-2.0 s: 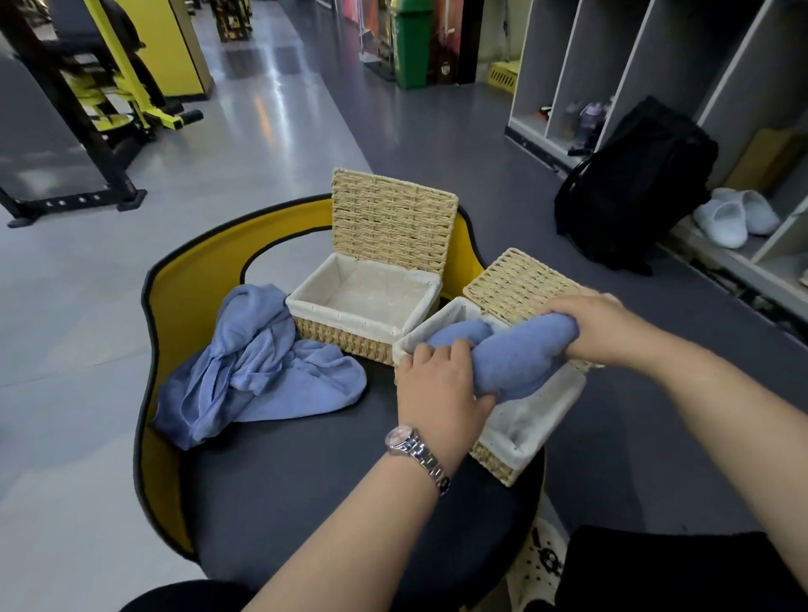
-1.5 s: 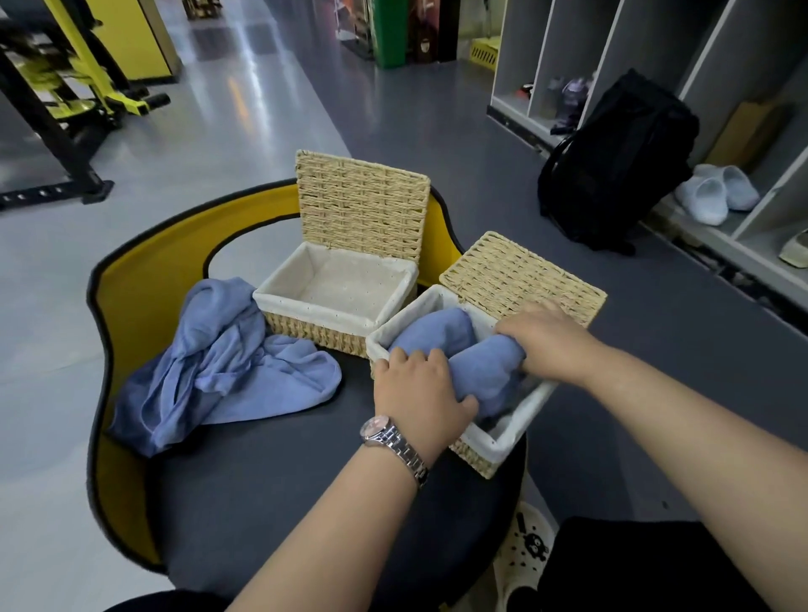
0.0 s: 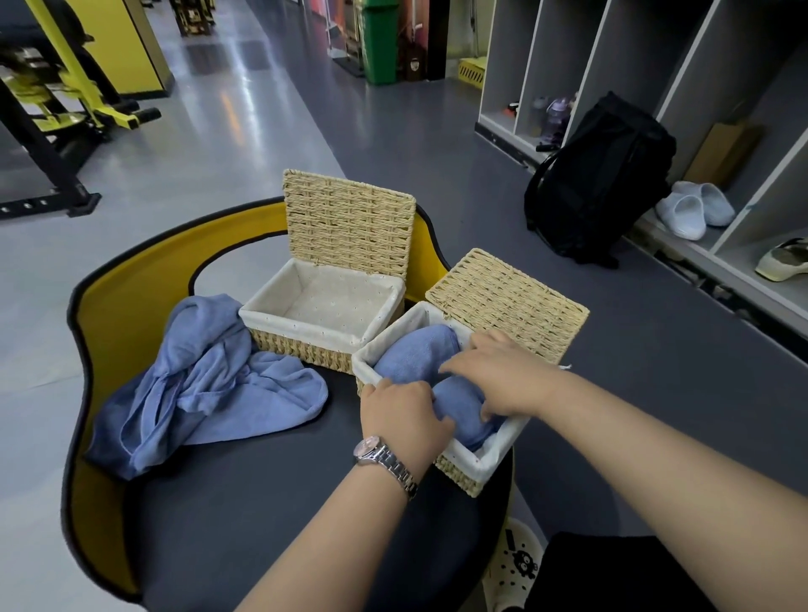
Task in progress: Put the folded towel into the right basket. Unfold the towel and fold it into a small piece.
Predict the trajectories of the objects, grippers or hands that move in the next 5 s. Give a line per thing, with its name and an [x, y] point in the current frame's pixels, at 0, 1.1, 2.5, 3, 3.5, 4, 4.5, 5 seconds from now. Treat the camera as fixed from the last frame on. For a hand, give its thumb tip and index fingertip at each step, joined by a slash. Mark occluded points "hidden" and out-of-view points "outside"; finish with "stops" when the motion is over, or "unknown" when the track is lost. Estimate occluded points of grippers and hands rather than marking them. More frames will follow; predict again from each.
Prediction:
blue towel: [462, 406] [442, 403] stops
plain blue towel: [202, 351] [202, 351] [246, 374] [278, 459] [269, 457] [285, 436] [263, 417] [275, 443]
left hand: [439, 408]/[426, 413] [388, 414]/[394, 402] [232, 405]/[219, 420] [222, 454]/[253, 424] [222, 419]/[231, 418] [215, 416]/[223, 437] [215, 388]/[238, 401] [181, 383]/[200, 379]
right hand: [484, 411]/[451, 380] [413, 369]/[418, 374] [253, 378]/[249, 363] [357, 526]/[333, 530] [263, 438]/[268, 375] [252, 385]/[262, 383] [263, 378]/[251, 405] [274, 383]/[281, 349]

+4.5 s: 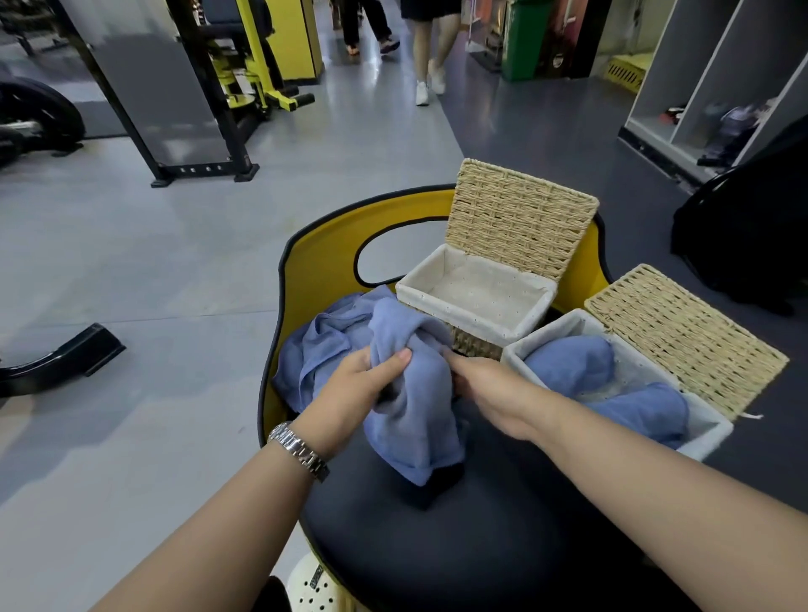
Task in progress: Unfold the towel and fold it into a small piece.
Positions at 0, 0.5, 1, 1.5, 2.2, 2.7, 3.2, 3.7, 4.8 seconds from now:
plain blue towel: [413, 385] [417, 411] [422, 408] [419, 405] [423, 425] [436, 426] [437, 423] [443, 407] [491, 274]
left hand: [413, 349]/[417, 365] [373, 337]/[384, 338] [385, 335]/[402, 336] [341, 318]/[351, 330] [322, 403]/[314, 389] [343, 367]/[315, 365] [368, 390]/[359, 394] [353, 332]/[345, 351] [172, 118]/[174, 79]
right hand: [435, 349]/[417, 371] [444, 356]/[450, 326] [437, 383]/[479, 317] [469, 357]/[468, 361] [455, 418]/[469, 419] [467, 367]/[489, 360] [473, 357]/[470, 347] [512, 323]/[507, 306] outside

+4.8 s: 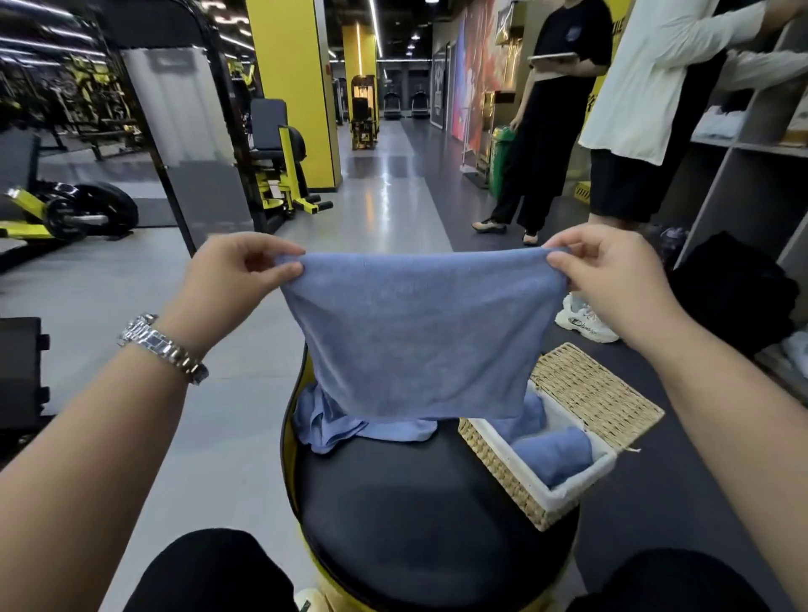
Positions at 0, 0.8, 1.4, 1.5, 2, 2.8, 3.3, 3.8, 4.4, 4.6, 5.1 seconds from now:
plain blue towel: [423, 331] [418, 395] [404, 439] [403, 436] [401, 463] [400, 474] [399, 477] [396, 509] [383, 507] [383, 507] [403, 510]
left hand: [301, 267]/[303, 254] [281, 353]/[278, 350] [324, 384]/[325, 384] [324, 382]/[326, 381] [311, 436]/[317, 430] [325, 506]/[329, 496] [339, 485]/[335, 462] [399, 519]/[416, 502] outside/[451, 594] [438, 594]/[462, 560] [392, 492]/[409, 473]
right hand: [551, 255]/[541, 250] [559, 332]/[555, 325] [484, 381]/[483, 380] [484, 380]/[483, 379] [489, 420]/[485, 418] [481, 506]/[484, 500] [471, 470]/[469, 461] [462, 499]/[464, 491] [473, 475]/[466, 468] [488, 498]/[477, 485] [469, 480]/[465, 485]

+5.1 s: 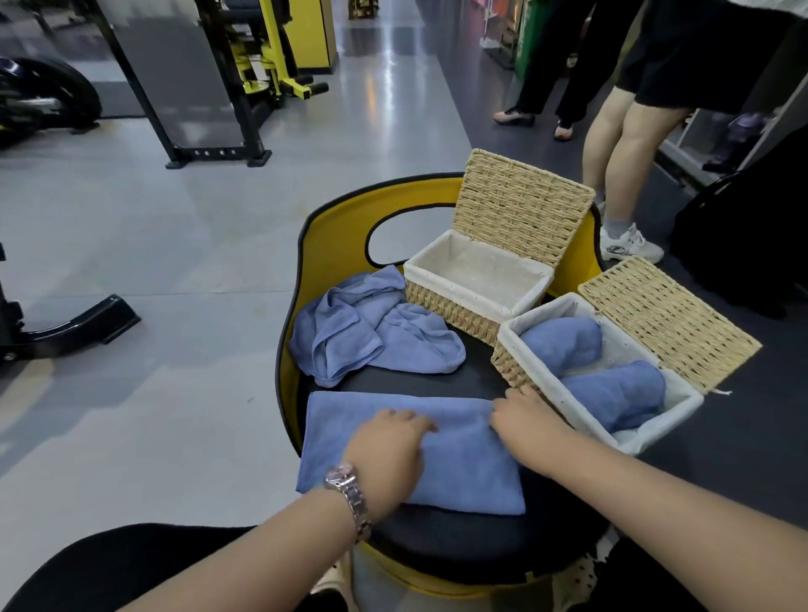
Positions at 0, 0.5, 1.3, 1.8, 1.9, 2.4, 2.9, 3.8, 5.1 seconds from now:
plain blue towel: [427, 452] [401, 450] [479, 437] [476, 450] [477, 450] [452, 461] [439, 454] [474, 461] [469, 441]
left hand: [417, 441]/[437, 417] [334, 408]/[322, 401] [436, 410]/[472, 400] [447, 483]/[463, 455] [453, 475]/[461, 459] [415, 440]/[404, 431] [404, 446]/[396, 423] [443, 463]/[446, 460] [445, 477]/[444, 422]
right hand: [508, 421]/[501, 426] [490, 444]/[478, 442] [509, 399]/[513, 402] [511, 429]/[495, 385] [509, 422]/[492, 385] [482, 420]/[496, 407] [471, 450]/[470, 426] [504, 414]/[490, 428] [505, 451]/[484, 397]

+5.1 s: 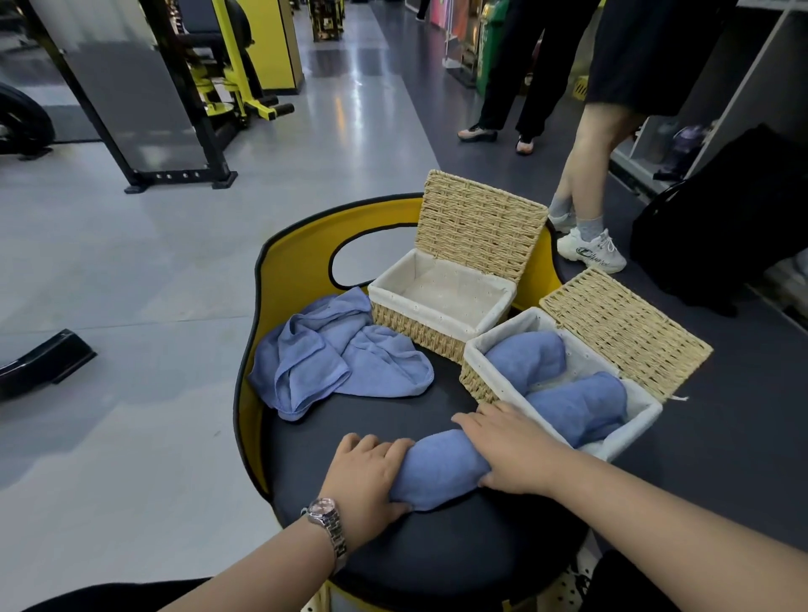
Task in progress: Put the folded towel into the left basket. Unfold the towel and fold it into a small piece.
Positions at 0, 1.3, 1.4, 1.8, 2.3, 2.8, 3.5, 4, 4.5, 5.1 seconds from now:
plain blue towel: [439, 467] [418, 276] [418, 276] [419, 291] stops
blue towel with Yoga Fitness logo: [335, 353] [335, 353] [335, 353] [335, 353] [335, 353] [355, 352] [335, 338] [379, 411] [379, 414] [389, 438]
left hand: [415, 508]/[413, 448] [408, 285]/[391, 276] [409, 284]/[391, 272] [397, 283]/[392, 277] [394, 284]/[389, 291] [333, 326]/[333, 320] [388, 369]/[386, 371] [367, 428]/[374, 404] [341, 423]/[349, 417] [344, 454]/[344, 459]
right hand: [475, 475]/[453, 419] [437, 265]/[432, 263] [436, 267]/[431, 266] [435, 287]/[422, 280] [440, 279]/[429, 281] [427, 302]/[421, 308] [402, 385]/[386, 332] [446, 408]/[442, 412] [424, 390]/[424, 396] [449, 442]/[439, 439]

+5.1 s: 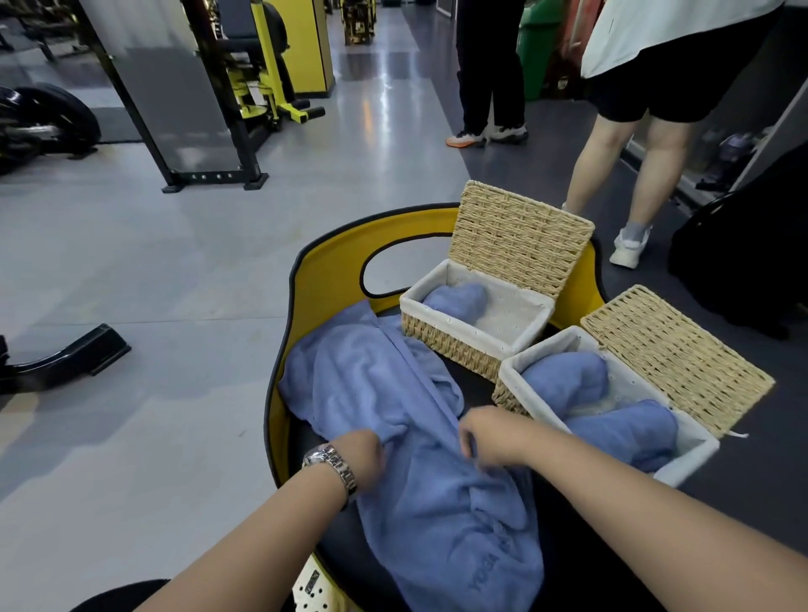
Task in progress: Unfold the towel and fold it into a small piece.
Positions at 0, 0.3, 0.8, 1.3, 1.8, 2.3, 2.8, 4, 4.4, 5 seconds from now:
blue towel with Yoga Fitness logo: [417, 454] [412, 458] [418, 465] [415, 457] [419, 416] [458, 400] [480, 478] [436, 397] [446, 404] [433, 426]
left hand: [373, 471]/[372, 475] [360, 470]/[350, 446] [376, 484]/[357, 436] [361, 382]/[369, 364] [331, 337]/[323, 331] [314, 309]/[327, 299] [321, 403]/[326, 385] [273, 290]/[279, 291] [254, 287]/[250, 299] [312, 334]/[308, 338]
right hand: [482, 466]/[472, 462] [455, 429]/[451, 403] [480, 438]/[481, 429] [466, 389]/[449, 375] [521, 314]/[504, 311] [617, 287]/[626, 238] [634, 320]/[620, 299] [596, 318]/[587, 313] [651, 298]/[646, 298] [545, 323]/[543, 323]

